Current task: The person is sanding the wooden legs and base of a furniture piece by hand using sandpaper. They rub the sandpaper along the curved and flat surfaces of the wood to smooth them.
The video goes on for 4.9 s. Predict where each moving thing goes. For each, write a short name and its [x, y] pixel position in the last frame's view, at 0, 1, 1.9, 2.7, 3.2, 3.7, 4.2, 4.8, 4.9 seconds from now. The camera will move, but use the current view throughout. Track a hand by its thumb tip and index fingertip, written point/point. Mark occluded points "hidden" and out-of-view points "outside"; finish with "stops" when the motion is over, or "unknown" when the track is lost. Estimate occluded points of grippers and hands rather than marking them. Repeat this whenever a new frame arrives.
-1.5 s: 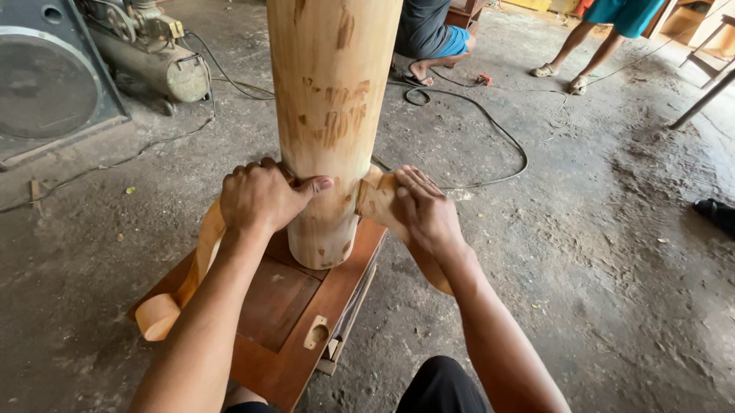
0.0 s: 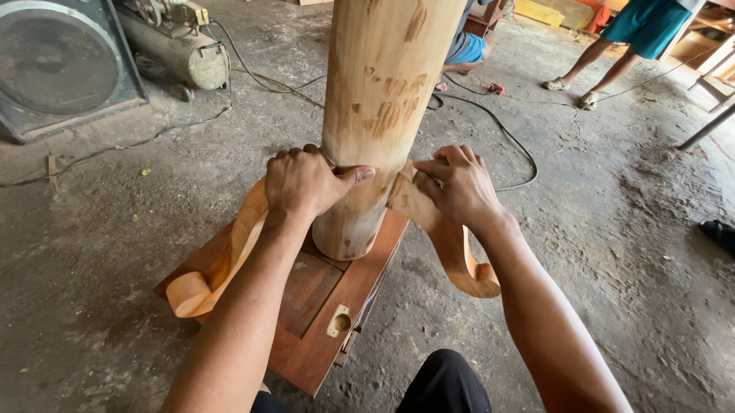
folded piece of sandpaper: hidden hidden hidden [508, 238] [465, 262] [473, 224] [468, 196] [478, 216] [459, 186]
right hand: [418, 182]/[417, 166] [409, 178]/[409, 165] [444, 181]/[443, 174] [512, 248]/[511, 225] [465, 268]/[472, 254] [455, 225]/[458, 207] [447, 212]/[452, 192] [460, 227]/[461, 205] [442, 201]/[445, 179]

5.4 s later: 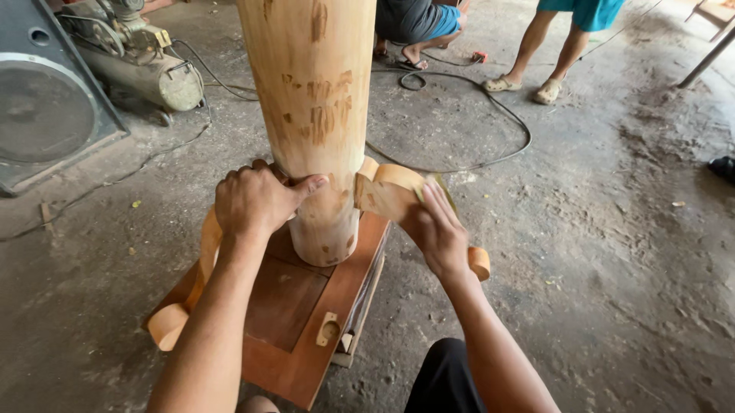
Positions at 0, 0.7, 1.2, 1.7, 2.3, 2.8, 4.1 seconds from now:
folded piece of sandpaper: [443, 193] [452, 221] [458, 242] [449, 231] [462, 228] [481, 242] [447, 212]
left hand: [324, 182]/[270, 185] [321, 193]/[265, 203] [322, 191]/[266, 192] [318, 191]/[262, 199] [321, 194]/[264, 189] [317, 194]/[259, 201] [318, 195]/[262, 202]
right hand: [424, 211]/[424, 185] [434, 223]/[440, 205] [466, 248]/[464, 243] [467, 236]/[455, 248] [466, 238]/[464, 221] [482, 249]/[481, 242] [446, 228]/[441, 219]

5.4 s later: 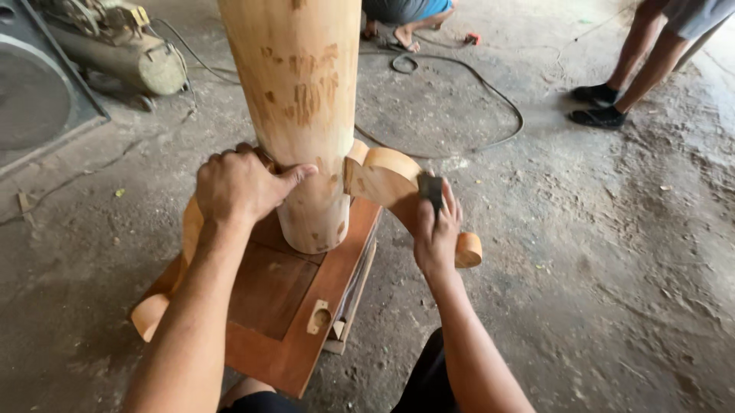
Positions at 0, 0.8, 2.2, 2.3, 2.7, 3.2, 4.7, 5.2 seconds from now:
folded piece of sandpaper: [430, 190] [386, 131] [457, 229] [481, 213] [484, 227] [455, 243] [478, 244] [478, 258]
left hand: [313, 171]/[259, 168] [314, 166]/[256, 165] [300, 169]/[248, 188] [297, 168]/[244, 189] [333, 165]/[295, 132] [426, 172]/[385, 168] [421, 165]/[382, 181] [412, 157]/[380, 180]
right hand: [424, 189]/[419, 166] [370, 151]/[376, 156] [456, 235]/[449, 231] [479, 225]/[470, 217] [482, 235]/[476, 230] [450, 249]/[446, 240] [482, 252]/[475, 235] [482, 265]/[471, 253]

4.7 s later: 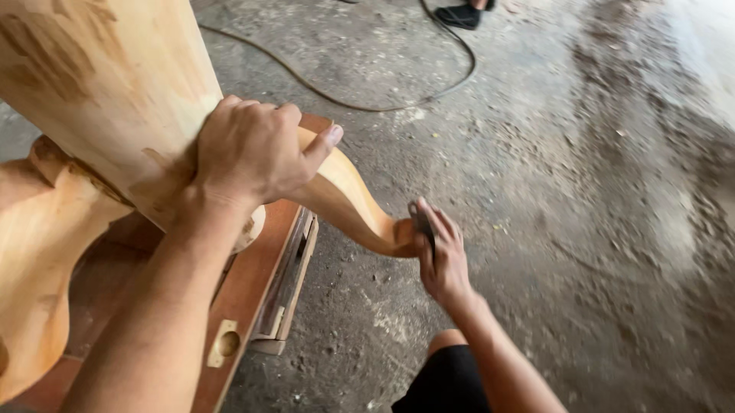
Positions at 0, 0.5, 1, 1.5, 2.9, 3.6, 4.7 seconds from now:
folded piece of sandpaper: [420, 226] [422, 241] [398, 219] [407, 243] [407, 230] [356, 182] [393, 213]
left hand: [330, 133]/[281, 158] [321, 123]/[279, 157] [301, 121]/[284, 146] [305, 114]/[288, 138] [315, 110]/[290, 143] [319, 106]/[289, 141] [315, 113]/[285, 151]
right hand: [424, 236]/[417, 215] [426, 250]/[414, 236] [402, 229]/[391, 217] [407, 256]/[402, 240] [415, 241]/[402, 230] [356, 203]/[354, 176] [396, 228]/[391, 224]

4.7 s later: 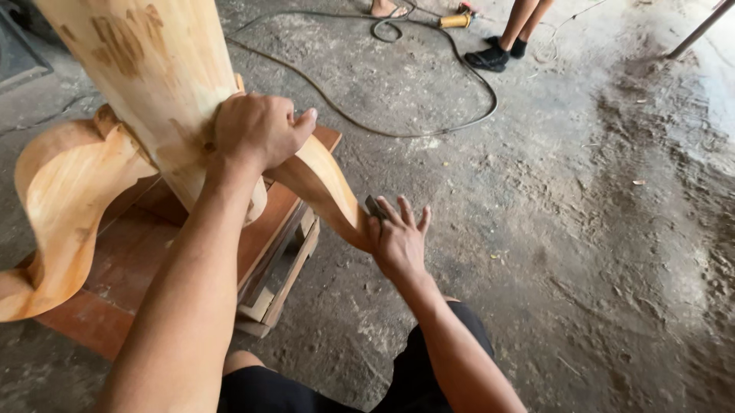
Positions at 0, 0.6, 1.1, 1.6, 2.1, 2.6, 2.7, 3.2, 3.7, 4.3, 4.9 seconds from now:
folded piece of sandpaper: [376, 208] [386, 207] [388, 235] [403, 236] [410, 243] [386, 207] [391, 228] [386, 191] [410, 245] [392, 202] [360, 263]
left hand: [308, 108]/[281, 137] [307, 109]/[284, 129] [303, 109]/[280, 129] [303, 110]/[281, 129] [305, 109]/[282, 130] [303, 114]/[281, 134] [304, 108]/[284, 128] [303, 109]/[282, 132] [304, 107]/[285, 129] [300, 105]/[280, 132] [313, 134]/[290, 103]
right hand: [376, 220]/[374, 218] [385, 221]/[383, 212] [387, 248]/[386, 225] [405, 248]/[405, 228] [408, 246]/[407, 228] [385, 218]/[388, 200] [389, 243]/[388, 221] [388, 212]/[379, 193] [404, 257]/[407, 236] [390, 222]/[383, 214] [366, 256]/[371, 245]

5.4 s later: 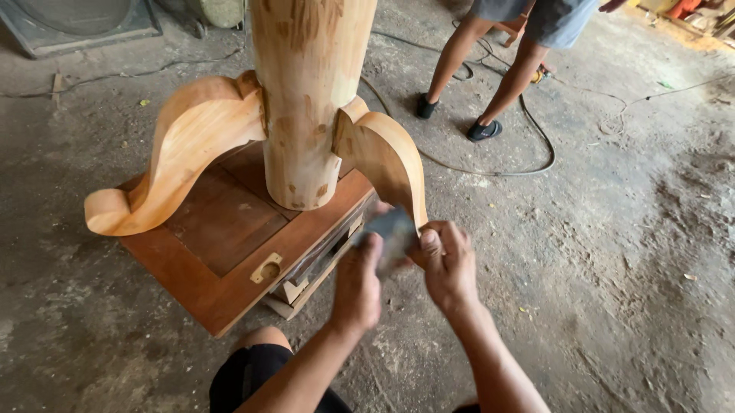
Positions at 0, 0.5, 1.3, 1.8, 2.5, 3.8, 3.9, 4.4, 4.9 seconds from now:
folded piece of sandpaper: [393, 236] [407, 197] [372, 159] [369, 169] [354, 141] [408, 177] [420, 195] [355, 178] [409, 210]
left hand: [366, 238]/[385, 215] [415, 199]/[398, 175] [389, 171]/[366, 150] [390, 170]/[368, 152] [382, 161]/[361, 143] [423, 187]/[399, 158] [428, 198]/[404, 170] [370, 183]/[382, 182] [421, 218]/[395, 195]
right hand: [425, 232]/[425, 236] [438, 199]/[419, 212] [424, 236]/[425, 241] [426, 236]/[430, 242] [424, 238]/[427, 243] [429, 229]/[419, 227] [432, 229]/[421, 229] [426, 225]/[425, 236] [429, 230]/[423, 236]

